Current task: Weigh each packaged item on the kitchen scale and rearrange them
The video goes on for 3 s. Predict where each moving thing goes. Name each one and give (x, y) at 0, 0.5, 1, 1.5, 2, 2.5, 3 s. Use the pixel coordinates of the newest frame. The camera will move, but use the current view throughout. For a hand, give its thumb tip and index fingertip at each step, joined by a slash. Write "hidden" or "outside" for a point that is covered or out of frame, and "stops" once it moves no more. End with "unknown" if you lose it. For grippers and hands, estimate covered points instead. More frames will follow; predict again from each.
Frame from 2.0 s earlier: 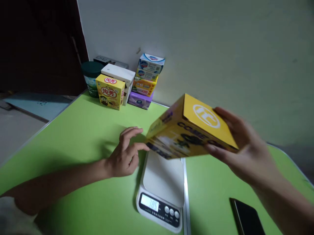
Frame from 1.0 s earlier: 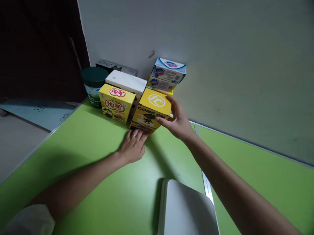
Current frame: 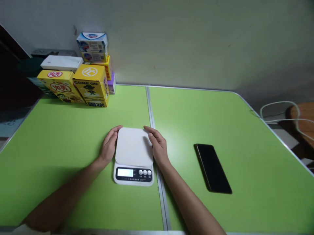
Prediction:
left hand: (116, 132)/(121, 128) (119, 138)/(122, 129) (120, 139)/(122, 129) (120, 138)/(122, 129) (121, 139)/(122, 129) (103, 125)/(102, 114) (95, 115)/(82, 103)
right hand: (148, 132)/(144, 128) (145, 136)/(141, 132) (145, 136)/(141, 132) (145, 137)/(142, 133) (145, 137)/(142, 132) (143, 127)/(146, 117) (94, 97)/(104, 69)

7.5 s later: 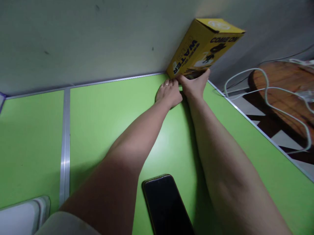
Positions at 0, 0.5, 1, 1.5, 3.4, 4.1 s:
tall yellow WATER box: (204, 49) (201, 50) (198, 50) (195, 53) (189, 56) (189, 56)
left hand: (174, 93)/(175, 81) (176, 93)/(174, 81) (172, 96)/(172, 82) (171, 101)/(173, 91) unknown

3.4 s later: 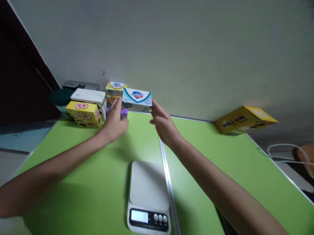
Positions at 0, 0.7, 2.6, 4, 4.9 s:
blue and white soap box: (137, 100) (151, 177) hidden (240, 139) (240, 139)
right hand: (148, 122)/(144, 99) (178, 227)/(169, 179) unknown

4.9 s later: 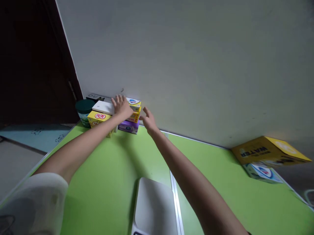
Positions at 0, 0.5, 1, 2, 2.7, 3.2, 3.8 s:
yellow and white soap box: (133, 104) (148, 118) (159, 198) (159, 200) (278, 205) (285, 177) (284, 175)
left hand: (129, 109)/(123, 96) (136, 131)/(137, 111) (137, 226)/(141, 186) (144, 209)/(150, 179) (251, 206)/(254, 185) (251, 196)/(250, 181) (252, 195)/(251, 180)
right hand: (138, 111)/(140, 108) (154, 137)/(154, 118) outside/(174, 200) (171, 223)/(166, 185) (279, 205)/(278, 208) (302, 180)/(295, 183) (295, 178)/(291, 177)

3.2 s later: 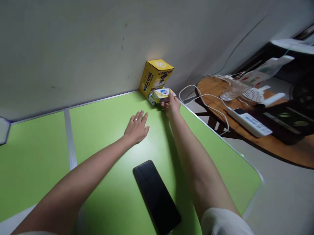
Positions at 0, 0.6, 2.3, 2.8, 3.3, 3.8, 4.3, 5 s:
left hand: (148, 127)/(146, 114) (149, 125)/(147, 112) (92, 150)/(98, 134) outside outside outside outside outside
right hand: (169, 91)/(168, 95) (167, 92)/(166, 92) (79, 157)/(77, 151) outside outside outside outside outside/(22, 204)

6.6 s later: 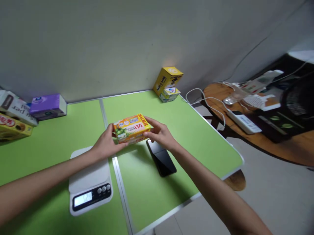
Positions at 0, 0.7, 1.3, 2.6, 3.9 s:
orange wrapped laundry soap: (132, 129) (178, 107) (182, 100) (181, 97) (177, 97)
right hand: (142, 133)/(140, 118) (183, 105)/(183, 110) (191, 96)/(188, 103) (187, 96)/(183, 100) (163, 114)/(165, 115)

